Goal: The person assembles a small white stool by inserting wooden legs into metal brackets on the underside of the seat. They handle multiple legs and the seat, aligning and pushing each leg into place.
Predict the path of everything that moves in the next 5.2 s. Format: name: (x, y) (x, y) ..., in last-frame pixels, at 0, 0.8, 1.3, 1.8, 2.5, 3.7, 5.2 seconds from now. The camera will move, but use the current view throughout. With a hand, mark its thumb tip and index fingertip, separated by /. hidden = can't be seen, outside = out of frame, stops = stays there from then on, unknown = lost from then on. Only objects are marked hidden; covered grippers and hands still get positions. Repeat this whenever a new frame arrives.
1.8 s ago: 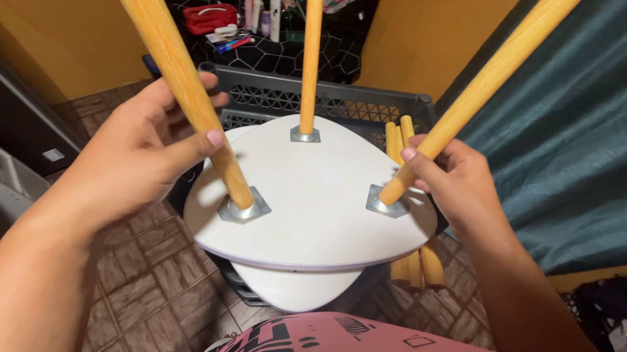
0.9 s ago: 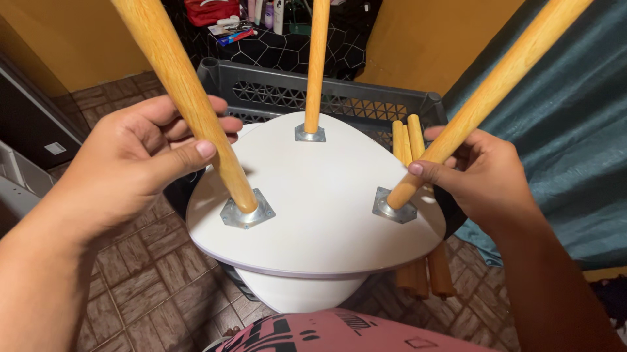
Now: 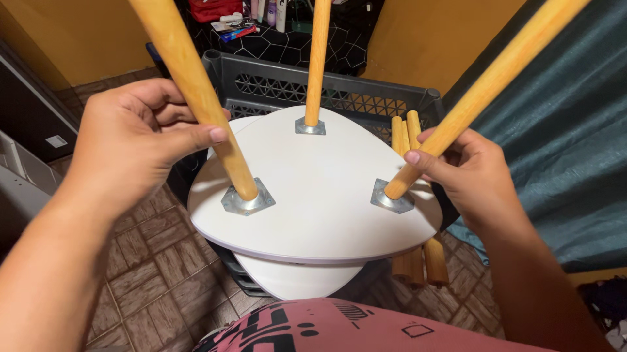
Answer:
wooden stool leg: (482, 96) (467, 96) (467, 97) (473, 95) (475, 90) (463, 94) (457, 94)
left hand: (216, 130)/(211, 101) (226, 131)/(206, 98) (232, 137)/(215, 101) (230, 143)/(217, 117) (237, 145)/(221, 112) (243, 156)/(227, 126) (256, 134)/(244, 118)
right hand: (412, 156)/(417, 139) (417, 156)/(426, 120) (419, 150)/(428, 118) (416, 151)/(426, 121) (415, 152)/(427, 118) (421, 149)/(428, 117) (419, 138)/(426, 108)

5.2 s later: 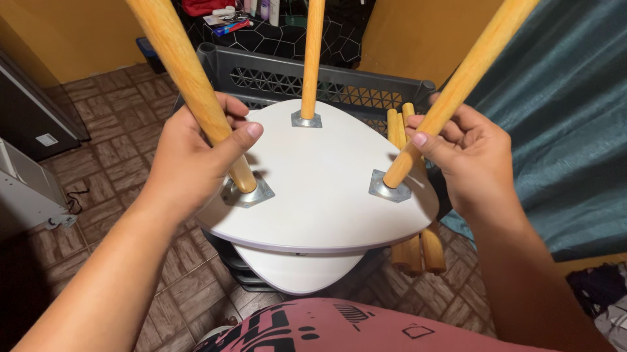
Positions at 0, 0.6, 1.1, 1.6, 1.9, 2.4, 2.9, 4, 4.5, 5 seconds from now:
white stool seat: (313, 179) (315, 180) (313, 182) (313, 182) (313, 182) (313, 182) (313, 182) (311, 177) (279, 189) (281, 177)
wooden stool leg: (458, 90) (471, 94) (502, 108) (470, 122) (435, 125) (418, 142) (199, 130) (463, 171) (430, 192) (387, 175)
wooden stool leg: (199, 96) (211, 94) (212, 94) (183, 92) (186, 98) (186, 104) (8, 78) (444, 161) (416, 191) (369, 170)
wooden stool leg: (312, 59) (318, 61) (308, 58) (308, 58) (308, 58) (308, 58) (308, 58) (317, 69) (319, 70) (313, 69)
left hand: (257, 131)/(244, 115) (249, 143)/(234, 112) (250, 120)/(241, 94) (235, 119)/(199, 101) (235, 129)/(213, 100) (233, 147)/(208, 118) (138, 75)/(110, 109) (235, 200)/(245, 194) (173, 189)/(192, 187) (189, 153)/(206, 161)
right hand: (420, 135)/(427, 105) (439, 137)/(444, 100) (478, 118)/(489, 107) (438, 145)/(447, 131) (390, 143)/(404, 132) (364, 154)/(369, 132) (227, 158)/(230, 113) (438, 209)/(435, 201) (416, 211)/(424, 193) (396, 196)/(412, 158)

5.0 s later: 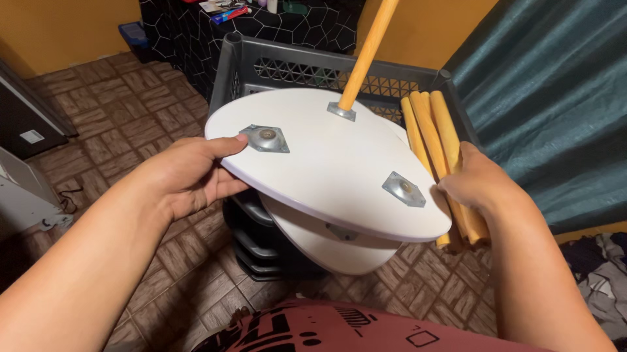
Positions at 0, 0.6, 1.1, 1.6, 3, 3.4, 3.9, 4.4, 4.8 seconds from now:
white stool seat: (328, 164) (307, 166) (306, 167) (323, 166) (306, 175) stops
wooden stool leg: (455, 161) (447, 166) (473, 188) stops
wooden stool leg: (436, 156) (433, 171) (455, 186) stops
wooden stool leg: (368, 54) (373, 51) (381, 58) (383, 50) (366, 36) (362, 39) (364, 41) (370, 41) (370, 39)
left hand: (241, 137)/(252, 147) (257, 162)/(265, 163) (279, 170)/(284, 178) (264, 139)/(210, 105) (347, 98)/(342, 87) (342, 101)/(340, 87) (345, 99)/(343, 88) stops
right hand: (439, 186)/(452, 149) (432, 178)/(445, 153) (425, 58)/(424, 70) (360, 71)/(367, 75) (355, 62)/(355, 46) (351, 63)/(356, 42) (358, 65)/(357, 36) (358, 58)/(359, 45) (361, 66)/(362, 40)

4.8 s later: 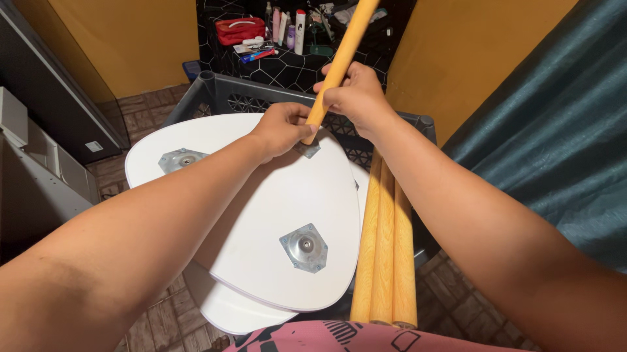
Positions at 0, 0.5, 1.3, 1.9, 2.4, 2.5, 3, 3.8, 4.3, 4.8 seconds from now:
wooden stool leg: (339, 68) (342, 70) (403, 129) (379, 207) (379, 241) (379, 241) (364, 233) (338, 247) (349, 263) (334, 252)
left hand: (316, 129)/(316, 119) (317, 128)/(311, 117) (345, 229)/(321, 211) (365, 253)/(363, 233) (384, 262)/(360, 237) (380, 264)/(355, 242) (363, 268)/(358, 232) (320, 254)/(352, 259) (327, 275)/(359, 284) (320, 266)/(347, 274)
right hand: (322, 97)/(325, 71) (333, 91)/(331, 62) (383, 152)/(380, 145) (371, 246)/(391, 228) (405, 250)/(422, 240) (411, 245)/(423, 235) (460, 97)/(426, 145) (570, 340)/outside (510, 161)/(502, 167) (505, 147)/(501, 149)

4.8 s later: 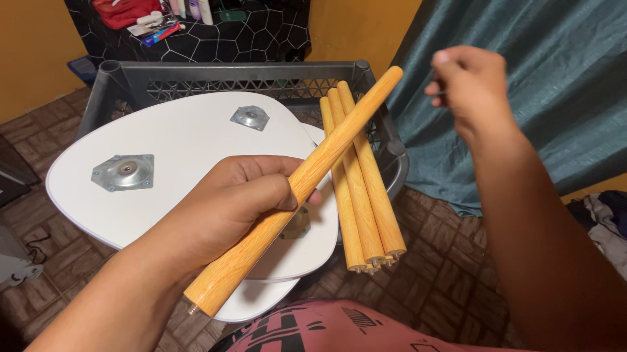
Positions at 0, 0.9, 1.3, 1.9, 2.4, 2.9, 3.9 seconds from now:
wooden stool leg: (302, 184) (299, 186) (297, 190) (260, 193) (257, 197) (245, 97) outside
left hand: (291, 200)/(319, 203) (281, 201)/(317, 205) (283, 203)/(319, 211) (235, 203)/(282, 209) (246, 213)/(282, 193) (234, 141)/(244, 98) (232, 108)/(241, 90)
right hand: (437, 58)/(433, 63) (492, 90)/(487, 106) (452, 158)/(452, 158) (387, 64)/(377, 73) (379, 66)/(373, 73) (340, 94)/(340, 83) (254, 80)/(256, 65)

